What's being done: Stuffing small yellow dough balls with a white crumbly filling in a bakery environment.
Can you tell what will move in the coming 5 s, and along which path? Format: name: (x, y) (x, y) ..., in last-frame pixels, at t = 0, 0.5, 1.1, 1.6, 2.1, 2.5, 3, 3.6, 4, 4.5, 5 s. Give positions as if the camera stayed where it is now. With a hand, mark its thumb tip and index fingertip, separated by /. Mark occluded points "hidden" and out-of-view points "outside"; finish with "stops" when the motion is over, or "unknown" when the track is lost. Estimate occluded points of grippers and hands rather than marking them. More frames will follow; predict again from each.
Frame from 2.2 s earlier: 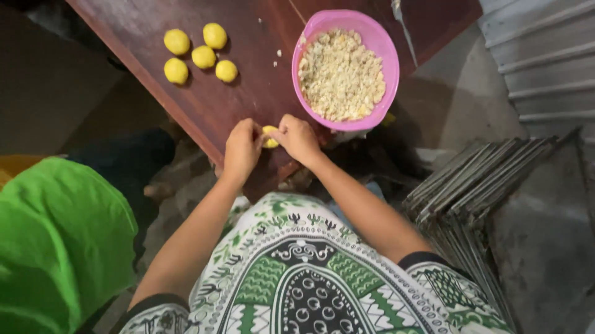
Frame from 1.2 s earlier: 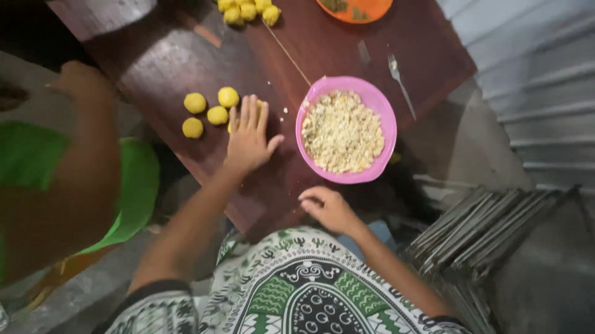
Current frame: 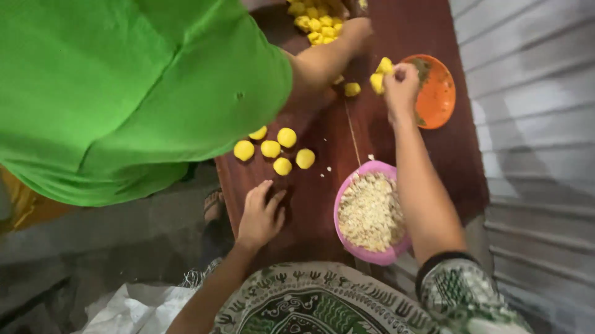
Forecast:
yellow dough ball: (385, 68) (270, 202) (272, 218) (269, 217) (267, 215) (265, 213) (312, 206) (361, 202) (366, 206) (366, 212) (355, 213)
yellow dough ball: (377, 83) (296, 244) stops
left hand: (282, 210)/(283, 191) (276, 213)/(277, 203) (284, 224)/(287, 209) (319, 202)/(324, 174) (302, 219)/(309, 200) (269, 215)/(271, 201) (322, 205)/(322, 201) (369, 211)/(372, 192) (369, 221)/(379, 199) (375, 225)/(386, 206) (362, 223)/(370, 208)
right hand: (383, 79)/(387, 73) (299, 246)/(306, 223) (337, 278)/(342, 264) (362, 288)/(365, 278) (368, 227)/(378, 213) (355, 194)/(358, 184) (385, 207)/(383, 198) (379, 220)/(385, 207) (387, 221)/(395, 203) (384, 221)/(384, 203) (367, 224)/(374, 217)

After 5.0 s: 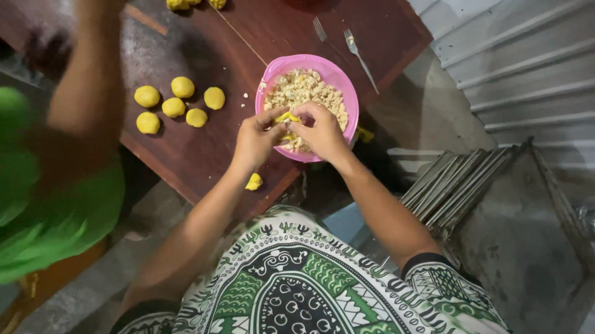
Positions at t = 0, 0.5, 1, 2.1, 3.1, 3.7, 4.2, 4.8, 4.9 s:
yellow dough ball: (287, 124) (266, 145) (226, 171) (223, 168) (212, 73) stops
yellow dough ball: (253, 181) (253, 181) (253, 181) (253, 181) (253, 181) (221, 173) (228, 171) (236, 170) (235, 171)
left hand: (286, 127)/(288, 109) (260, 145)/(261, 132) (220, 179)/(216, 163) (212, 176)/(206, 171) (194, 117)/(180, 99) (267, 138)/(255, 114) (255, 134)/(249, 111) (232, 173)/(223, 155) (232, 171)/(223, 153)
right hand: (292, 126)/(294, 116) (270, 151)/(269, 141) (228, 178)/(222, 165) (218, 173)/(219, 169) (248, 187)/(246, 174) (292, 183)/(289, 174) (313, 135)/(315, 117) (287, 106)/(279, 95) (286, 98)/(289, 96)

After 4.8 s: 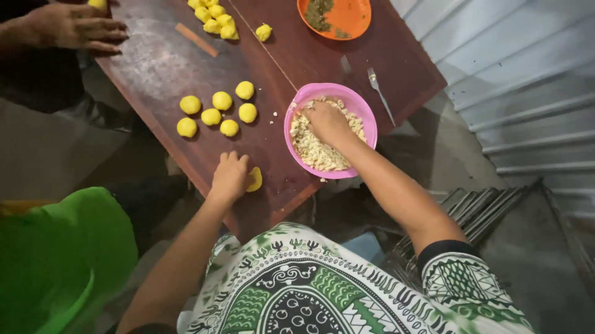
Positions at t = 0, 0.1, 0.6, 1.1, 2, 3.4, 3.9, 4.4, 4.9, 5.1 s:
yellow dough ball: (253, 179) (253, 180) (294, 136) (313, 128) (313, 127) (267, 182) (286, 193) (230, 78) (186, 101) (186, 101)
left hand: (251, 179)/(246, 162) (251, 178)/(245, 160) (291, 132)/(292, 128) (312, 135)/(311, 116) (310, 132)/(312, 116) (262, 186)/(262, 175) (277, 190)/(281, 185) (254, 102)/(231, 76) (190, 198)/(166, 180) (170, 207)/(153, 189)
right hand: (309, 124)/(303, 114) (309, 117)/(311, 116) (320, 124)/(318, 118) (321, 134)/(319, 122) (316, 144)/(317, 118) (272, 187)/(270, 178) (299, 195)/(295, 183) (310, 190)/(305, 183) (251, 194)/(243, 188) (214, 198)/(208, 192)

